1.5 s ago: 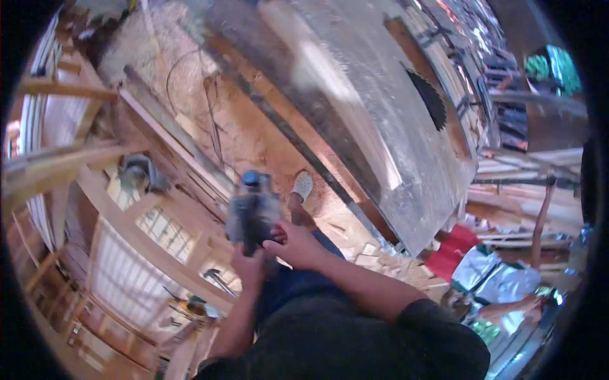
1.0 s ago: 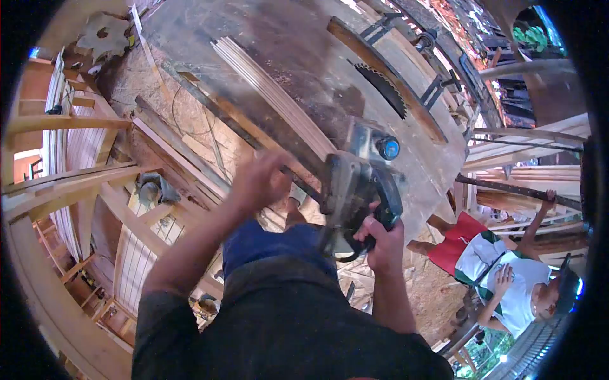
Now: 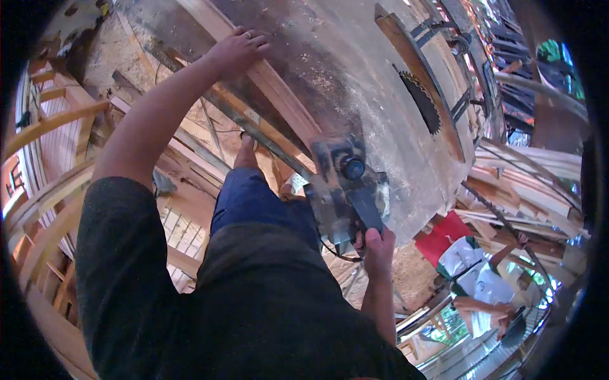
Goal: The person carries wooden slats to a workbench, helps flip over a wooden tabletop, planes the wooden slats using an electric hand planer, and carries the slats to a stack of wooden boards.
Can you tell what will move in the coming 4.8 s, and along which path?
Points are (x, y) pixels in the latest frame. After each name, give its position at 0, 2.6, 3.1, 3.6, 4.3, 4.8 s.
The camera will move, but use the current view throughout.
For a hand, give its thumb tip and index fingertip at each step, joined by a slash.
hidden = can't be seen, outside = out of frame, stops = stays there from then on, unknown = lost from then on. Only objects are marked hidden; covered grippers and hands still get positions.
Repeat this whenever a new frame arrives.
electric hand planer: (348, 190) hidden (216, 29) (218, 35) (198, 10) outside
bundle of wooden slats: (265, 76) hidden (198, 5) (248, 99) outside (299, 93)

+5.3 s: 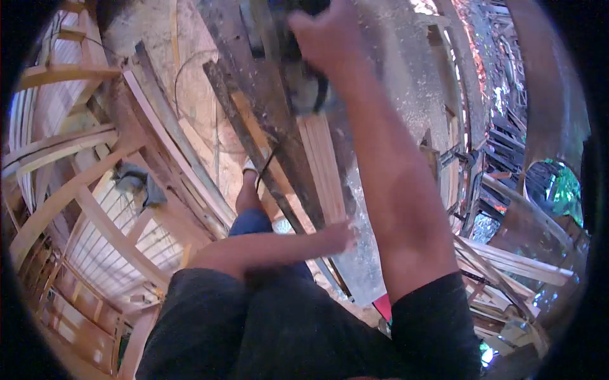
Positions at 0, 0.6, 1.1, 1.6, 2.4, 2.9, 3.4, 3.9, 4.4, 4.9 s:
electric hand planer: (290, 24) (373, 296) (352, 265) (352, 250) (343, 195) (332, 138) (332, 118) (318, 104) (289, 19) (309, 63)
bundle of wooden slats: (320, 157) (330, 174) (332, 189) (326, 172) (309, 104) (296, 58) (344, 219) (287, 33) (324, 168) (326, 178)
left hand: (349, 252)/(348, 249) (302, 119)/(338, 112) (297, 129)/(321, 113) (298, 130)/(323, 112) unknown
right hand: (306, 21)/(316, 10) (373, 319)/(377, 313) (353, 296)/(358, 291) (353, 284)/(356, 278) unknown

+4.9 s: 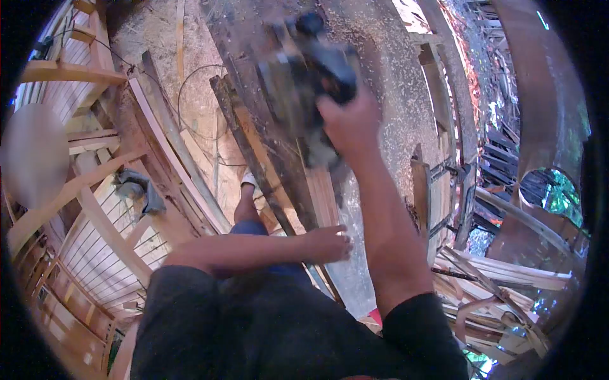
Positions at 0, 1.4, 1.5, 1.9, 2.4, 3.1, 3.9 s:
electric hand planer: (306, 84) (345, 265) (345, 259) (337, 217) (333, 193) (319, 141) (297, 60)
bundle of wooden slats: (321, 190) (324, 190) (322, 184) (313, 150) (304, 112) (333, 226) (320, 186)
left hand: (339, 255)/(343, 255) (291, 133)/(308, 124) (290, 132)/(306, 122) (296, 135)/(310, 129) (278, 63)/(295, 58) (278, 101)/(294, 79) (337, 239)/(337, 239)
right hand: (323, 96)/(333, 85) (344, 295)/(349, 289) (344, 289)/(348, 283) (337, 240)/(341, 237) (331, 224)/(340, 221) (315, 150)/(325, 146) (297, 61)/(305, 67)

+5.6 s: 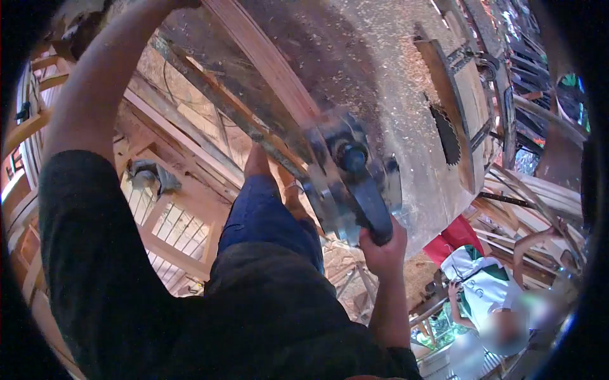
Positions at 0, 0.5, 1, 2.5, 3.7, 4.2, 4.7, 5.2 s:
electric hand planer: (352, 179) (309, 111) (224, 12) (403, 247) (396, 235) (397, 233) (376, 218) (368, 201)
bundle of wooden slats: (266, 59) (237, 24) (197, 4) (306, 78) (287, 78) (285, 98) (278, 95) (284, 103)
left hand: (200, 1)/outside (204, 4)/outside outside (263, 15)/(271, 21) (273, 78)/(293, 64) (263, 94)/(292, 80) (231, 67)/(263, 44) (233, 84)/(263, 47)
right hand: (362, 233)/(370, 227) (326, 167)/(335, 155) (232, 38)/(241, 23) (405, 262)/(412, 251) (404, 254)/(407, 245) (400, 256)/(401, 250) (387, 255)/(393, 246) (381, 245)/(386, 231)

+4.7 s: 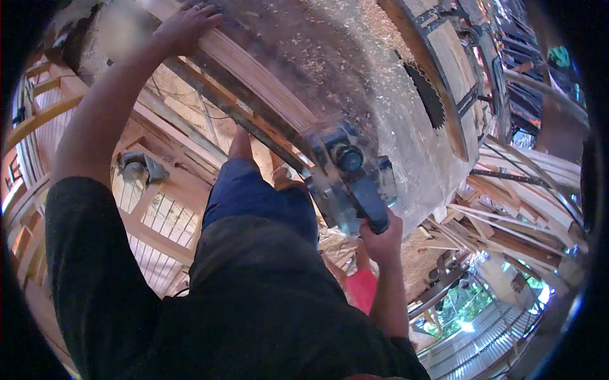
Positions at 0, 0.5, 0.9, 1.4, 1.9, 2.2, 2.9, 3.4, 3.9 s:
electric hand planer: (350, 180) (341, 164) (304, 124) (254, 79) (226, 51) (196, 24) (160, 19) (147, 4) outside
bundle of wooden slats: (238, 62) (243, 68) (231, 53) (202, 30) (190, 18) (168, 4) (251, 102) (293, 92) (287, 87)
left hand: (195, 44)/(222, 19) (197, 57)/(222, 21) (204, 45)/(221, 21) (174, 25)/(192, 0) (152, 7)/outside (152, 4)/outside (230, 117)/(236, 97) (327, 115)/(338, 106) (333, 113)/(342, 106)
right hand: (366, 222)/(373, 212) (359, 211)/(364, 195) (320, 174)/(328, 154) (271, 120)/(278, 99) (237, 84)/(244, 60) (205, 51)/(221, 25) (165, 25)/(179, 12) (150, 12)/(160, 3) outside

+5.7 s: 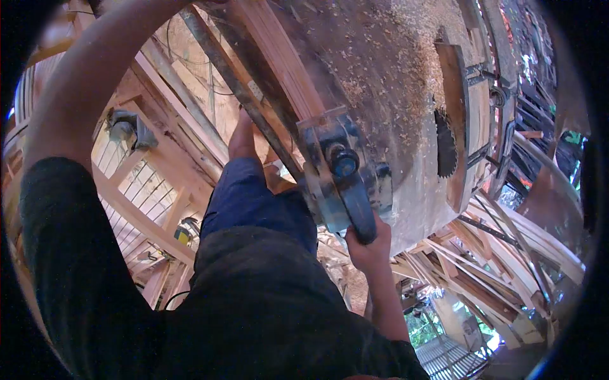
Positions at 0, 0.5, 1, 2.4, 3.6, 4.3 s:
electric hand planer: hidden (292, 61) hidden hidden (382, 260) (402, 229)
bundle of wooden slats: hidden (247, 2) hidden (314, 80) (277, 41) (278, 42)

